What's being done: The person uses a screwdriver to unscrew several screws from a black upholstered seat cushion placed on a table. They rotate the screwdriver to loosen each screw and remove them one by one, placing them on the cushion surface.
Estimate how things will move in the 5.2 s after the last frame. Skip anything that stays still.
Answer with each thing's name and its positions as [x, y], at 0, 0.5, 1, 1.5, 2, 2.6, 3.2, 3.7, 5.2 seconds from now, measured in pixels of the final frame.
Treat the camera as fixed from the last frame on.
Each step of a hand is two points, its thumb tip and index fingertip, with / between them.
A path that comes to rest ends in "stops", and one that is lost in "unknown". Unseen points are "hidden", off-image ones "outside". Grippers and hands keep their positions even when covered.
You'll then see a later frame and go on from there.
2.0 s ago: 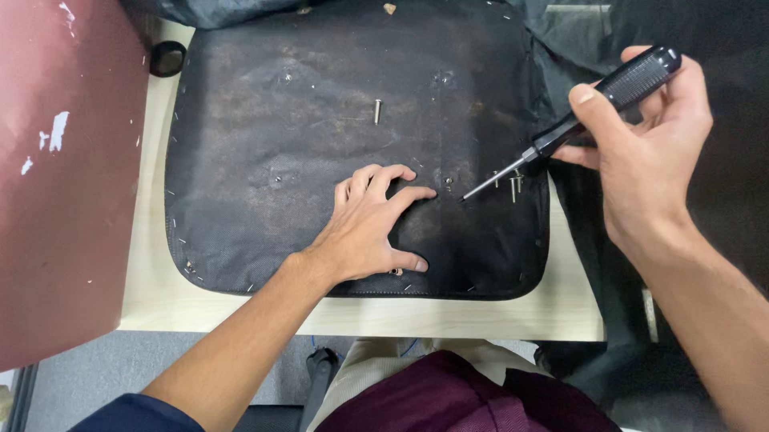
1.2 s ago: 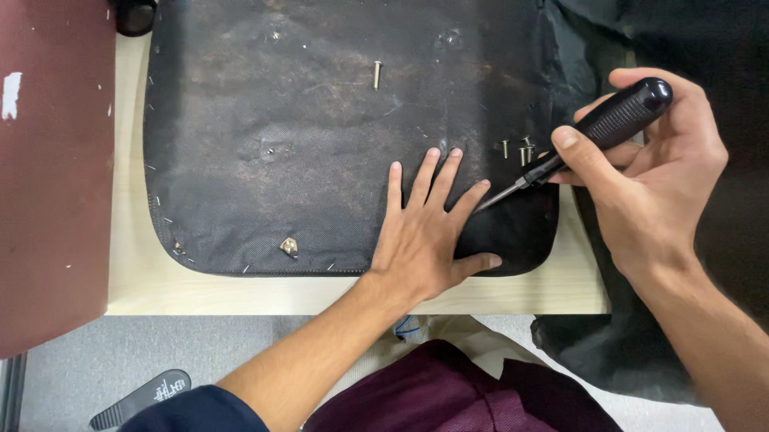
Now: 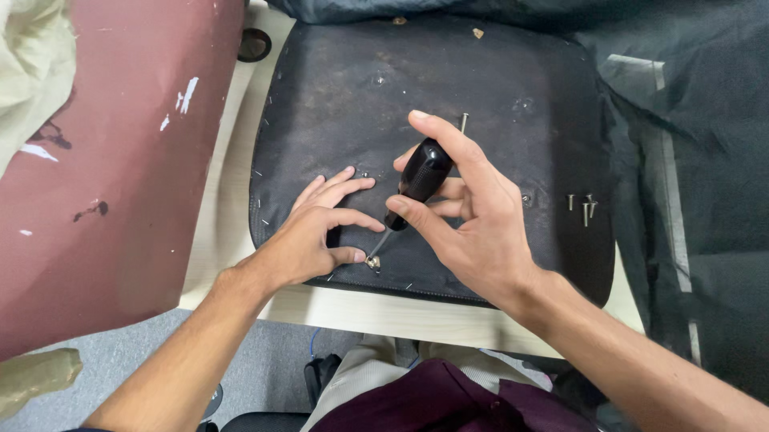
black-handled screwdriver: [411, 194] [394, 191] [375, 203] [367, 237] [389, 236] [374, 231] [381, 230] [375, 233] [382, 226]
left hand: [366, 265]/[383, 235] [369, 274]/[369, 257] [368, 276]/[367, 261] [372, 284]/[364, 262] [367, 290]/[366, 274] [363, 292]/[371, 269] [362, 294]/[361, 275] stops
right hand: [399, 202]/[418, 116] [379, 205]/[387, 116] [351, 227]/[352, 151] [357, 260]/[335, 188] [370, 255]/[385, 199] [367, 249]/[362, 190] [381, 228]/[380, 175] [381, 226]/[367, 171] [377, 231]/[372, 171]

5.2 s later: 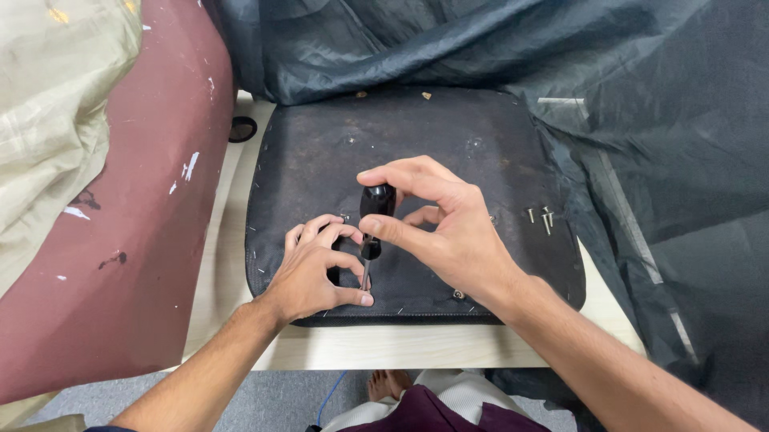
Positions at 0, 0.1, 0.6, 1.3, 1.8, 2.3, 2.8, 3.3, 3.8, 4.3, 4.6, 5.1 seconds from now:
right hand: [370, 228]/[360, 181] [365, 224]/[359, 183] [371, 226]/[359, 179] [360, 219]/[352, 179] [372, 218]/[363, 173] [360, 220]/[351, 176] [375, 210]/[353, 175] [372, 207]/[359, 169] [355, 225]/[352, 184] [372, 210]/[356, 170] [360, 219]/[353, 186] [355, 228]/[348, 194]

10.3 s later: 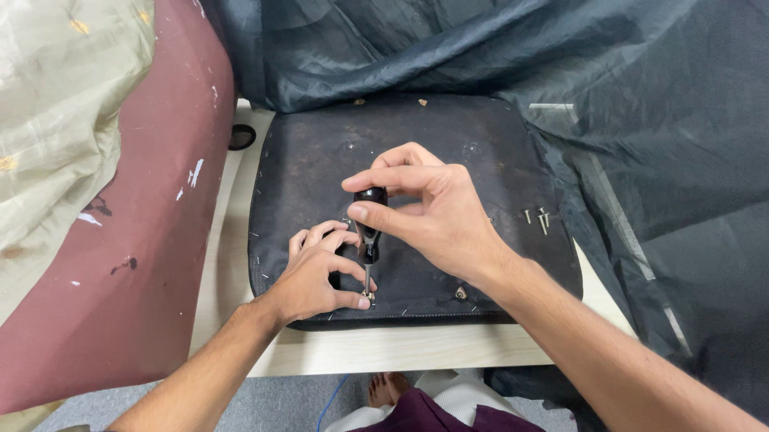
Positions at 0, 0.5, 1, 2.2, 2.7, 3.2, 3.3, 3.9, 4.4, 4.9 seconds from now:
right hand: [357, 214]/[345, 185] [356, 208]/[342, 178] [368, 208]/[349, 178] [350, 221]/[337, 187] [346, 234]/[340, 195] [359, 227]/[339, 184] [354, 234]/[339, 191] [367, 216]/[342, 163] [351, 227]/[337, 185] [356, 225]/[347, 187]

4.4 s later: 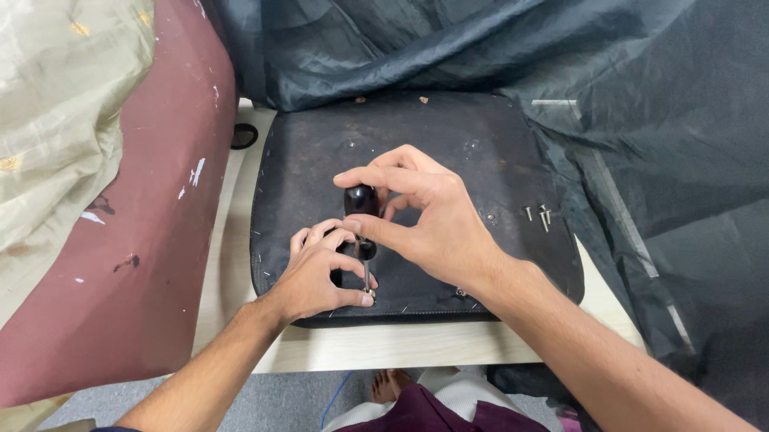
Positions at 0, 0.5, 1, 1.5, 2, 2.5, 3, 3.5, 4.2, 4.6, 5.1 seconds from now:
right hand: [351, 223]/[337, 181] [356, 221]/[347, 183] [376, 213]/[353, 176] [366, 213]/[349, 169] [354, 219]/[340, 180] [360, 222]/[344, 179] [367, 219]/[342, 175] [369, 211]/[350, 178] [368, 209]/[350, 154] [352, 233]/[343, 182] [356, 224]/[345, 185]

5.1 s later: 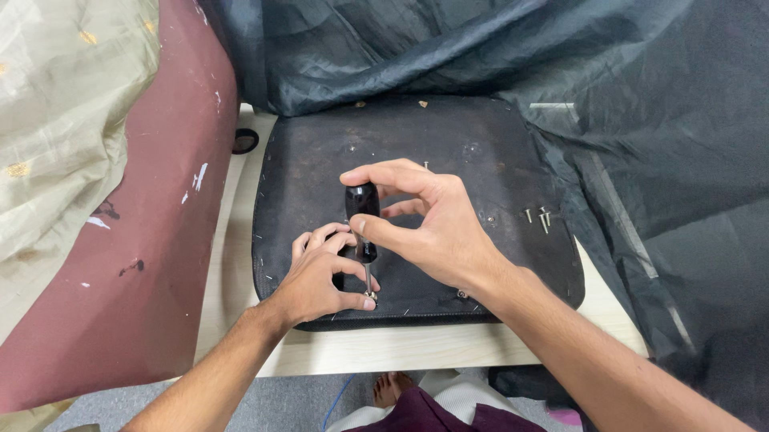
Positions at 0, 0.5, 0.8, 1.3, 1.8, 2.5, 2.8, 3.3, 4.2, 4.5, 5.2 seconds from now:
black-handled screwdriver: [364, 226] [363, 229] [369, 229] [374, 226] [375, 228] [370, 222] [378, 217] [375, 207] [379, 193] [369, 189] [363, 196]
right hand: [358, 224]/[346, 185] [357, 224]/[346, 192] [360, 216]/[349, 181] [370, 212]/[356, 178] [364, 214]/[351, 180] [366, 213]/[344, 175] [362, 211]/[353, 179] [375, 203]/[347, 173] [369, 190]/[360, 160] [371, 176]/[354, 151] [367, 184]/[347, 151]

